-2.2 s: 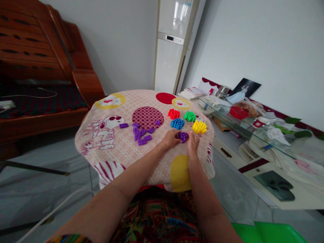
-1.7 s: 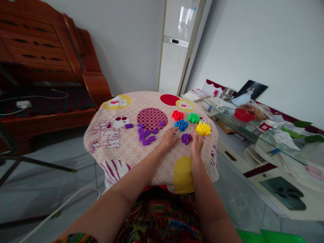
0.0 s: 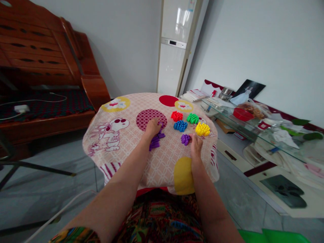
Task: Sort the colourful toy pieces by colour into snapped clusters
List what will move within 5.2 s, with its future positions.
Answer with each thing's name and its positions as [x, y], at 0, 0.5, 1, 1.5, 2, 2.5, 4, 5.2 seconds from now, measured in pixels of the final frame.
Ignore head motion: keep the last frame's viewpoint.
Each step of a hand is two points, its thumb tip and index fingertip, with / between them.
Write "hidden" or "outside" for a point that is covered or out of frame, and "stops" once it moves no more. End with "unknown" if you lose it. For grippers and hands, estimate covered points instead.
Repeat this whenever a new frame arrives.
purple toy piece: [160, 124] [165, 126] [181, 134] [182, 135] hidden hidden hidden hidden
left hand: [161, 125]/[161, 120] [163, 129]/[164, 127] [180, 137]/[182, 132] [181, 141]/[184, 134] [159, 133]/[157, 131] [177, 138]/[174, 138] [163, 133]/[162, 131] [179, 138]/[180, 136]

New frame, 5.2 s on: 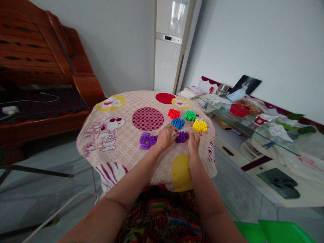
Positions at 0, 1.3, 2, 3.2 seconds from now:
left hand: [176, 135]/[177, 133] [175, 138]/[173, 132] [155, 131]/[156, 128] [165, 126]/[166, 124]

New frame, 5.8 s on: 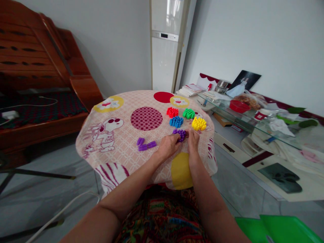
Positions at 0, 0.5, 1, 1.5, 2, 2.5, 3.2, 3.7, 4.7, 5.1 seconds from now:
purple toy piece: [152, 144] [152, 144] [158, 141] [164, 137] [188, 136] hidden hidden hidden hidden hidden
left hand: [178, 143]/[179, 141] [178, 142]/[179, 139] [163, 142]/[163, 139] [165, 140]/[168, 134] [185, 138]/[189, 138] [186, 139]/[186, 141] [144, 137]/[146, 137] [147, 148]/[150, 146] [162, 132]/[169, 125] [140, 139]/[140, 138]

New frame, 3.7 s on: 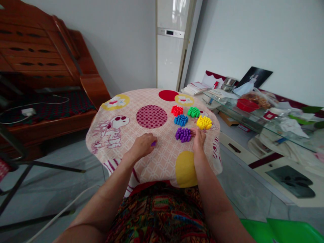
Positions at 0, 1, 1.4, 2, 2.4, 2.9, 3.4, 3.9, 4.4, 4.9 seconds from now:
purple toy piece: [146, 139] [146, 139] [145, 139] [173, 140] [178, 141] [178, 140] hidden hidden hidden hidden
purple toy cluster: [184, 134] [184, 134] [184, 134] [184, 134] [184, 134] [184, 134] [184, 134] [186, 134] [179, 125] hidden
blue toy cluster: [181, 120] [181, 120] [181, 120] [181, 120] [181, 120] [181, 120] [181, 120] [181, 120] [180, 118] [153, 125]
yellow toy cluster: [204, 122] [204, 122] [204, 122] [204, 122] [204, 122] [204, 122] [204, 122] [204, 122] [193, 123] [157, 112]
red toy cluster: [177, 111] [177, 111] [177, 111] [177, 111] [177, 111] [177, 111] [177, 111] [177, 111] [177, 111] [171, 104]
left hand: [152, 145]/[155, 144] [167, 131]/[174, 123] [145, 137]/[145, 135] [175, 143]/[175, 142] [176, 145]/[176, 143] [175, 142]/[177, 141] [174, 140]/[176, 136] [185, 140]/[188, 130] [175, 130]/[179, 124] [152, 110]/[152, 106]
right hand: [198, 127]/[191, 130] [197, 127]/[191, 130] [197, 128]/[191, 130] [197, 128]/[191, 129] [197, 128]/[191, 130] [197, 128]/[190, 129] [197, 128]/[191, 129] [204, 126]/[199, 126] [195, 116]/[196, 116] [160, 109]/[158, 106]

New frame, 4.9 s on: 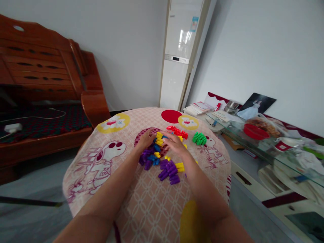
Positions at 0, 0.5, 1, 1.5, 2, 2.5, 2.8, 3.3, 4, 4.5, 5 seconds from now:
green toy cluster: [199, 139] [192, 138] [161, 147] hidden hidden hidden hidden hidden hidden hidden hidden
red toy cluster: [177, 132] [177, 133] [177, 133] [166, 129] [155, 135] [159, 137] hidden hidden hidden hidden hidden
left hand: [155, 135]/[154, 129] [157, 137]/[158, 134] [152, 129]/[153, 128] [174, 154]/[178, 146] [141, 137]/[141, 132] [154, 133]/[155, 128] [146, 133]/[146, 131] [150, 139]/[152, 138] [147, 136]/[151, 135] [148, 140]/[149, 143] [151, 142]/[151, 143]
right hand: [165, 138]/[162, 132] [193, 131]/[192, 135] [159, 131]/[156, 128] [172, 125]/[171, 126] [163, 136]/[165, 138] [166, 133]/[163, 131] [188, 153]/[188, 145] [161, 165]/[160, 150] [135, 190]/[130, 187] [163, 140]/[160, 140] [152, 160]/[150, 161]

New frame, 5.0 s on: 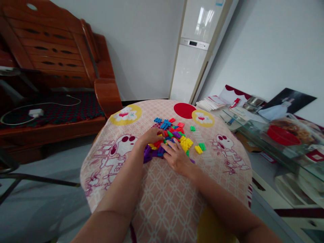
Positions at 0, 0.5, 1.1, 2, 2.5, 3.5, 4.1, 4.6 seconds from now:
yellow toy piece: hidden hidden hidden hidden hidden hidden [195, 135] [209, 138]
left hand: [164, 138]/[165, 139] [160, 123]/[156, 117] [184, 134]/[187, 131] [161, 133]/[156, 126] [163, 128]/[160, 129] [164, 136]/[167, 131] [152, 131]/[153, 128] [152, 130]/[153, 129]
right hand: [166, 158]/[163, 159] [198, 131]/[196, 133] [194, 129]/[189, 130] [181, 134]/[175, 136] [179, 134]/[172, 138] [191, 136]/[188, 135] [194, 137]/[193, 134] [210, 135]/[209, 134]

